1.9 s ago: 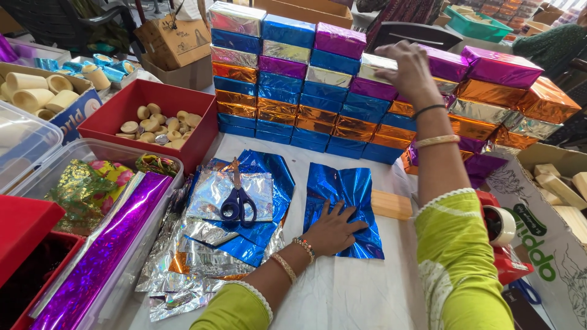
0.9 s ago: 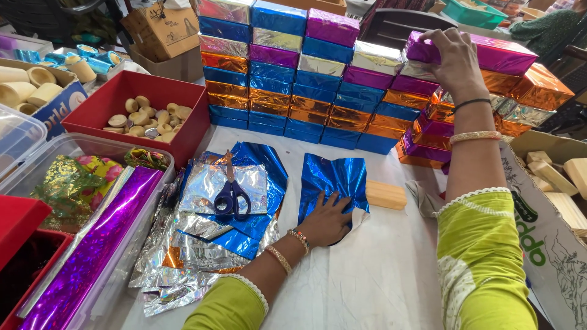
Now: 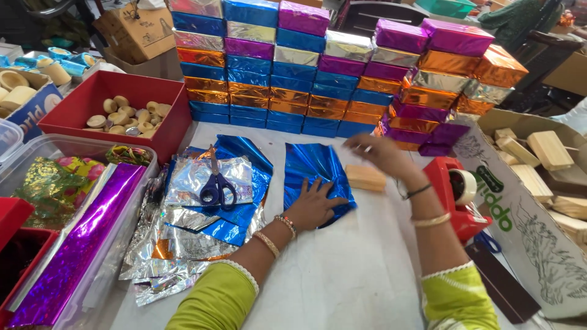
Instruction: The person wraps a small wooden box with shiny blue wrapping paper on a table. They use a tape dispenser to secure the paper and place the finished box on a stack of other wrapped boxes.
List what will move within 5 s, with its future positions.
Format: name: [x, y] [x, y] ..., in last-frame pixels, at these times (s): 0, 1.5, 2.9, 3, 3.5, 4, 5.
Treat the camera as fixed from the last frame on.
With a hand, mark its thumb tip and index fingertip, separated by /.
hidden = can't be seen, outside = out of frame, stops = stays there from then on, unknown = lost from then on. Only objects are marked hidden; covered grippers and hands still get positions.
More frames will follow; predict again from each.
shiny blue wrapping sheet with silver back: [316, 182] [333, 164] [320, 200] [321, 201] [324, 205] [324, 205] [327, 186]
small wooden block: [366, 179] [366, 179] [371, 171] [373, 165] [327, 187] [325, 192] [328, 192]
left hand: [332, 213]/[347, 199] [297, 182]/[312, 154] [333, 220]/[329, 182] [333, 221]/[326, 183] [306, 189]/[307, 158] [305, 192]/[313, 175] [318, 183]/[327, 173]
right hand: [355, 154]/[347, 144] [365, 160]/[366, 162] [370, 187]/[375, 166] [370, 181]/[378, 160] [332, 201]/[329, 176] [326, 206]/[325, 179] [352, 174]/[333, 178]

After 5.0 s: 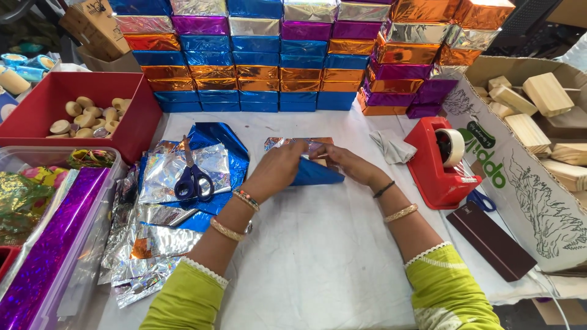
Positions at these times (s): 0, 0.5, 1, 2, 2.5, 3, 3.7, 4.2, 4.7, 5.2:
left hand: [296, 161]/[304, 150] [294, 152]/[289, 138] [295, 151]/[292, 138] [291, 149]/[284, 138] [304, 161]/[301, 154] [303, 180]/[305, 158] stops
right hand: [330, 148]/[313, 154] [321, 161]/[323, 155] [325, 160]/[328, 154] [307, 186]/[303, 155] [306, 187]/[305, 156] [309, 187]/[305, 158] [327, 154]/[323, 155] [331, 159]/[331, 157] [452, 146]/[458, 148] [465, 166]/[468, 169]

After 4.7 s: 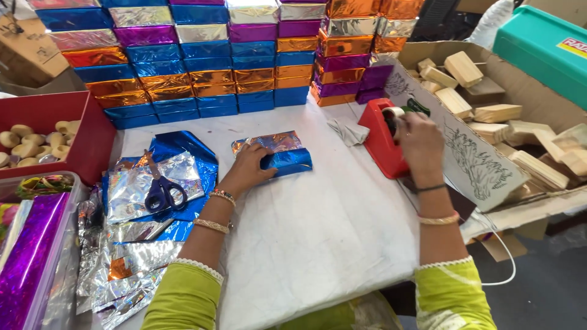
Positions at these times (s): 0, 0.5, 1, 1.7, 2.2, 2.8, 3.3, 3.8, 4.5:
strip of clear tape: hidden [406, 137] [410, 138] [412, 146] [411, 147] [410, 162] [318, 134] [273, 142] [277, 143]
right hand: [396, 120]/[402, 121] [411, 137]/[413, 139] [417, 137]/[417, 138] [418, 151]/[430, 147] [416, 154]/[430, 156] [406, 160]/[418, 159] [313, 137]/[318, 131] [279, 150]/[277, 144] [283, 152]/[277, 153]

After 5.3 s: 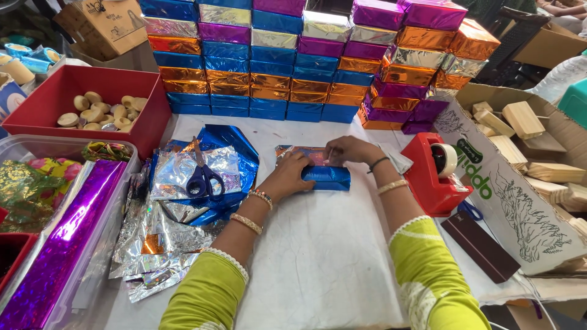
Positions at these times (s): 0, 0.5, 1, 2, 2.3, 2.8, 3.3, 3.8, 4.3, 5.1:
left hand: [313, 186]/[311, 165] [312, 184]/[311, 164] [310, 184]/[309, 161] [312, 188]/[305, 177] [312, 187]/[308, 174] [312, 188]/[308, 175] [311, 187]/[304, 181] [301, 162]/[291, 166] [288, 163]/[281, 165] [308, 188]/[308, 183]
right hand: [330, 164]/[327, 160] [348, 148]/[346, 147] [334, 151]/[334, 138] [339, 164]/[339, 163] [339, 181]/[334, 169] [352, 175]/[349, 170] [332, 189]/[325, 172] stops

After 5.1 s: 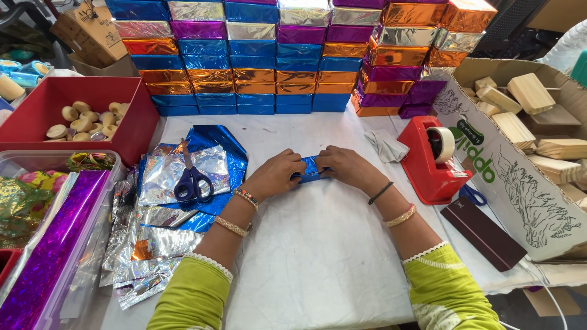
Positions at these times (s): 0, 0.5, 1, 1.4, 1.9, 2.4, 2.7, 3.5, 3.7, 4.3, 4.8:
left hand: [298, 182]/[299, 177] [297, 182]/[299, 176] [306, 184]/[306, 170] [306, 183]/[305, 168] [304, 179]/[303, 169] [308, 182]/[303, 169] [305, 183]/[307, 167] [299, 167]/[300, 165] [298, 168]/[302, 165] [300, 165]/[306, 157] [308, 175]/[303, 166]
right hand: [323, 177]/[315, 168] [325, 178]/[328, 173] [330, 173]/[327, 164] [333, 166]/[330, 155] [337, 168]/[333, 158] [337, 174]/[327, 157] [335, 161]/[334, 158] [332, 163]/[328, 158] stops

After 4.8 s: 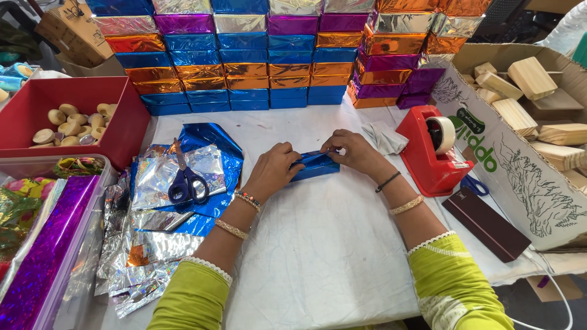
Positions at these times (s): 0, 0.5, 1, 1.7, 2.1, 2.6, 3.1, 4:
shiny blue wrapping sheet with silver back: [309, 166] [308, 166] [310, 166] [309, 166] [306, 165] [296, 169] stops
small wooden block: [309, 167] [308, 167] [310, 167] [309, 167] [306, 166] [297, 170] stops
left hand: [303, 170]/[298, 161] [300, 167]/[301, 160] [292, 167]/[299, 160] [293, 172]/[298, 167] [293, 173]/[298, 167] [281, 160]/[286, 157] [276, 171]/[282, 164] [283, 170]/[281, 163]
right hand: [329, 157]/[322, 152] [329, 156]/[324, 149] [330, 162]/[326, 157] [323, 174]/[321, 160] [324, 168]/[319, 160] [321, 165]/[308, 160] stops

